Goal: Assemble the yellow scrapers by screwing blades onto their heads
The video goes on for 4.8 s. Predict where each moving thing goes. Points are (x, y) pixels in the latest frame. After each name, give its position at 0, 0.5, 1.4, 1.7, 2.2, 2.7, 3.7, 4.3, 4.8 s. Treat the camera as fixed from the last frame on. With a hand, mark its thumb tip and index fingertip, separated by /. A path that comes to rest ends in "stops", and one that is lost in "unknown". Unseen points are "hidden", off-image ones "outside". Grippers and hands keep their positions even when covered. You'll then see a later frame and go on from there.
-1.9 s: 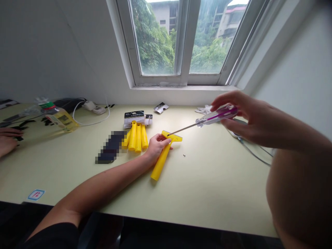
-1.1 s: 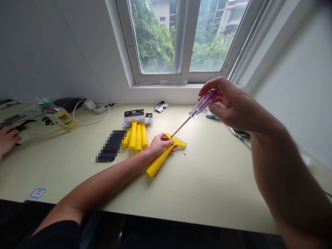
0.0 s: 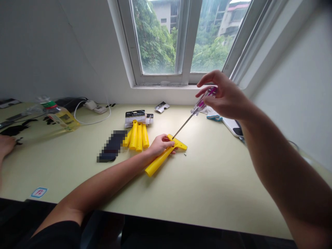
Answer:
yellow scraper handle: (161, 158) (161, 157) (161, 160) (160, 160) (156, 160) (155, 163) (154, 160) (157, 157) (155, 154)
screwdriver with clear purple handle: (196, 111) (202, 110) (210, 113) (211, 112) (213, 110) (213, 109) (196, 139) stops
metal scraper blade: (181, 141) (181, 142) (182, 141) (183, 140) (183, 140) (183, 140) (183, 140) (188, 143) (190, 145)
left hand: (178, 143)/(173, 141) (177, 143)/(174, 141) (175, 140)/(169, 130) (176, 142)/(172, 128) (175, 134)/(176, 132) (180, 142)/(176, 143) (170, 140)/(169, 138) (168, 139)/(170, 133) (167, 135)/(169, 130)
right hand: (200, 99)/(197, 88) (211, 96)/(217, 86) (220, 96)/(220, 94) (218, 95)/(219, 92) (224, 91)/(232, 88) (226, 90)/(232, 84) (185, 128)/(184, 130) (182, 139)/(183, 139) (191, 146)/(184, 143)

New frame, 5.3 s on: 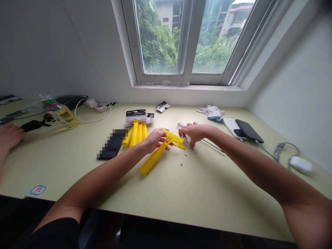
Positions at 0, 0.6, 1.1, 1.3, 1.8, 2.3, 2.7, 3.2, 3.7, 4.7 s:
yellow scraper handle: (156, 154) (157, 154) (163, 150) (163, 148) (163, 148) (163, 150) (164, 151) (166, 153) (168, 154) (169, 156)
metal scraper blade: (188, 140) (194, 147) (199, 142) (194, 128) (194, 121) (186, 117) (190, 118) (189, 119) (186, 121) (172, 125)
left hand: (169, 137)/(171, 132) (170, 139)/(172, 134) (177, 134)/(178, 133) (177, 134)/(178, 131) (172, 133)/(164, 125) (173, 135)/(163, 127) (175, 135)/(165, 128) (177, 136)/(170, 130) stops
right hand: (192, 149)/(182, 138) (193, 147)/(185, 137) (198, 141)/(197, 138) (198, 125)/(197, 123) (199, 123)/(197, 121) (193, 127)/(187, 118) (189, 127)/(188, 125) (188, 118)/(189, 118) (190, 116)/(193, 116) (180, 126)/(179, 122)

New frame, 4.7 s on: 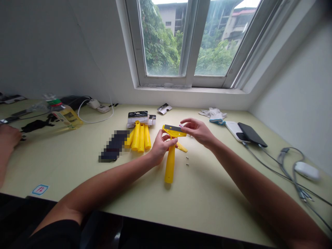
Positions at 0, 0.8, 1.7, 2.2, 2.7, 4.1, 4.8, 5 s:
yellow scraper handle: (171, 158) (170, 162) (163, 163) (162, 162) (163, 161) (163, 165) stops
metal scraper blade: (174, 128) (174, 130) (172, 133) (171, 133) (171, 132) (169, 132) (163, 131) (162, 131)
yellow blade clamp plate: (181, 147) (181, 147) (181, 147) (181, 147) hidden (172, 134) (173, 136) (173, 137)
left hand: (178, 139)/(171, 133) (181, 142)/(172, 135) (174, 132)/(171, 138) (172, 131)/(168, 137) (172, 131)/(168, 136) (172, 135)/(169, 138) (168, 137)/(171, 141) (167, 136)/(172, 142)
right hand: (182, 129)/(181, 125) (180, 132)/(178, 128) (179, 135)/(177, 133) (181, 134)/(180, 135) (183, 136)/(182, 138) (177, 131)/(180, 134) (176, 135)/(178, 137) (176, 137)/(177, 138)

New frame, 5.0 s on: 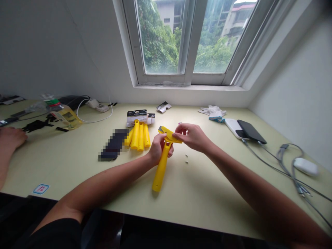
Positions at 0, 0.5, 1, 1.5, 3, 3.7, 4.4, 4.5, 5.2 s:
metal scraper blade: (161, 129) (164, 131) (164, 131) (165, 130) (166, 131) (171, 132) (175, 132) stops
yellow blade clamp plate: (172, 135) (173, 137) (171, 136) (171, 136) (165, 136) (173, 137) (176, 138) stops
left hand: (166, 134)/(171, 140) (172, 132)/(173, 139) (173, 132)/(172, 139) (170, 131)/(170, 138) (165, 132)/(166, 138) (176, 137)/(173, 142) (179, 140)/(177, 143) stops
right hand: (175, 135)/(176, 136) (175, 136)/(172, 133) (173, 138)/(171, 133) (174, 136)/(170, 134) (179, 139)/(175, 138) (174, 137)/(177, 138) (180, 137)/(181, 140) stops

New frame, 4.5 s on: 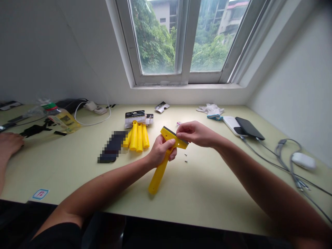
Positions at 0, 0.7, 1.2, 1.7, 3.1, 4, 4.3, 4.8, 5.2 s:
yellow scraper handle: (162, 166) (160, 167) (158, 158) (153, 143) (159, 157) (160, 157) stops
metal scraper blade: (173, 132) (174, 133) (172, 127) (160, 115) (162, 125) stops
yellow blade clamp plate: (174, 138) (175, 140) (173, 133) (159, 120) (161, 129) stops
left hand: (177, 140)/(175, 143) (178, 141)/(175, 141) (175, 130)/(172, 135) (163, 118)/(160, 124) (166, 128)/(166, 133) (166, 127)/(166, 133) (167, 127)/(167, 134) (168, 129)/(166, 134) (167, 131)/(166, 136)
right hand: (178, 136)/(179, 139) (176, 140)/(177, 141) (175, 130)/(177, 135) (167, 143)/(165, 144) (171, 134)/(171, 136) (171, 135)/(170, 133) (171, 135)/(171, 133) (172, 133)/(170, 136) (172, 135)/(170, 139)

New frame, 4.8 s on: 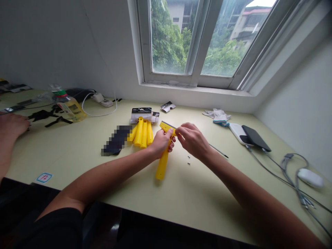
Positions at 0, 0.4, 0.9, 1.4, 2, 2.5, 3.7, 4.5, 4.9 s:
yellow scraper handle: (164, 157) (164, 158) (164, 158) (165, 157) (165, 157) (166, 153) (163, 151) (164, 150) (167, 155)
metal scraper blade: (170, 126) (170, 127) (168, 128) (174, 126) (177, 127) (181, 124) (182, 124) (183, 128) (183, 126)
yellow blade clamp plate: (169, 129) (169, 131) (168, 131) (173, 130) (176, 131) (180, 128) (182, 128) (182, 132) (184, 133)
small silver screw: (189, 156) (189, 156) (189, 156) (189, 156) (189, 156) (189, 156) (189, 156) (187, 141) (181, 131)
left hand: (175, 129)/(173, 134) (174, 131)/(173, 135) (173, 130)/(171, 136) (177, 129)/(175, 135) (181, 131)/(178, 135) (181, 139)/(186, 132) (181, 134)/(183, 133) (180, 131)/(177, 131) (182, 134)/(180, 133)
right hand: (179, 133)/(177, 136) (179, 135)/(177, 139) (178, 138)/(174, 141) (182, 130)/(180, 128) (180, 136)/(182, 138) (182, 132)/(184, 133) (188, 125)/(186, 133) (190, 144)/(188, 145) (185, 131)/(182, 132)

